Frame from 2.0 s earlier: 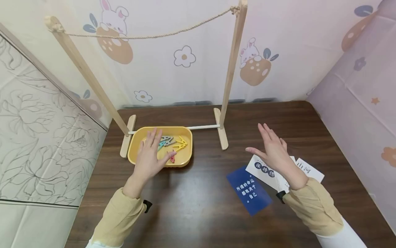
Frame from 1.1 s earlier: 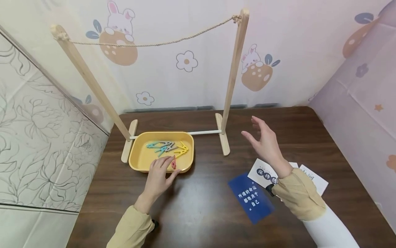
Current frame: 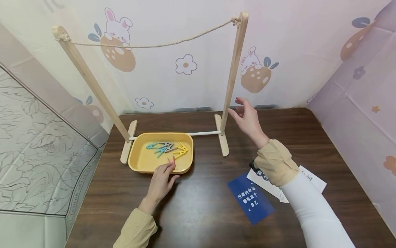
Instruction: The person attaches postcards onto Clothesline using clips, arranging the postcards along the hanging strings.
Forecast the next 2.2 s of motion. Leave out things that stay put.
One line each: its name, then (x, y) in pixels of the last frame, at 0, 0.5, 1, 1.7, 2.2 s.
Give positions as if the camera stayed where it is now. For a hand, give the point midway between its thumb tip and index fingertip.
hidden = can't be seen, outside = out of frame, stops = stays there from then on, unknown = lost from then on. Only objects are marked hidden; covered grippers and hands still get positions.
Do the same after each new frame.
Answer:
right hand: (239, 103) (234, 96) (232, 94) (233, 93) (237, 93)

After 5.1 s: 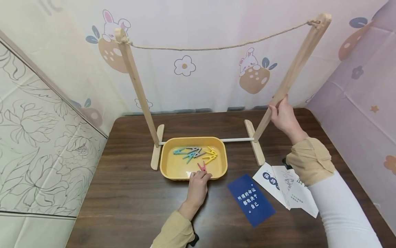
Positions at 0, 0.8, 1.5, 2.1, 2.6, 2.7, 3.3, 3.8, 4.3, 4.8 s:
left hand: (216, 177) (218, 178) (218, 178) (209, 173) (208, 169) stops
right hand: (282, 100) (281, 100) (279, 101) (281, 116) (265, 139) (261, 143) (245, 160) (240, 167) (236, 170) (234, 171)

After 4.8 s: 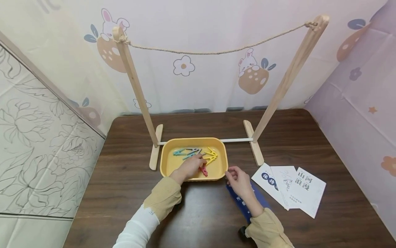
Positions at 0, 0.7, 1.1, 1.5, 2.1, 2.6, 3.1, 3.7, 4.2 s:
red clothespin: (204, 170) (204, 170) (202, 169) (200, 166) (199, 162) (199, 161) (198, 163) stops
right hand: (233, 172) (232, 174) (232, 174) (232, 174) (239, 175) (254, 182) (259, 191) (260, 194) (260, 195)

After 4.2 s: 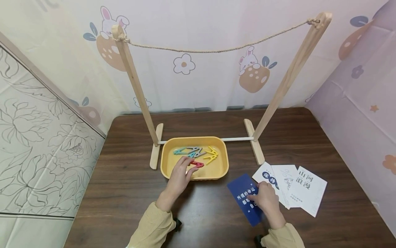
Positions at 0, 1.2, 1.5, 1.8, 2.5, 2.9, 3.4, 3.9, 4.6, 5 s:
red clothespin: (197, 164) (192, 161) (188, 161) (184, 160) (175, 157) (171, 150) (163, 140) (158, 125) (148, 102) (146, 93)
dark blue postcard with white text: (250, 199) (250, 200) (252, 199) (254, 196) (244, 183) (230, 167) (216, 154) (203, 145) (190, 133) (182, 127)
left hand: (202, 165) (197, 162) (193, 161) (188, 161) (181, 158) (175, 151) (167, 141) (162, 125) (152, 100) (150, 89)
right hand: (261, 194) (264, 191) (267, 191) (268, 188) (261, 177) (250, 164) (237, 152) (225, 143) (213, 131) (205, 124)

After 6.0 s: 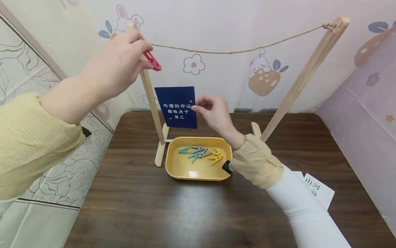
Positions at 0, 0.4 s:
red clothespin: (153, 61) (148, 46)
dark blue postcard with white text: (177, 107) (171, 98)
left hand: (156, 56) (150, 38)
right hand: (199, 107) (193, 98)

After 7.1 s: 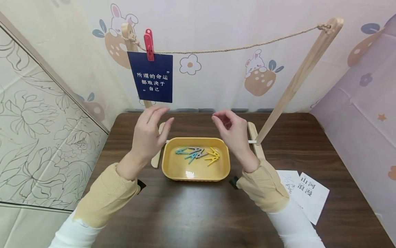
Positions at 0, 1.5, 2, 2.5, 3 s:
left hand: (176, 113) (191, 154) (191, 158) (193, 160) (194, 162)
right hand: (219, 117) (236, 151) (236, 155) stops

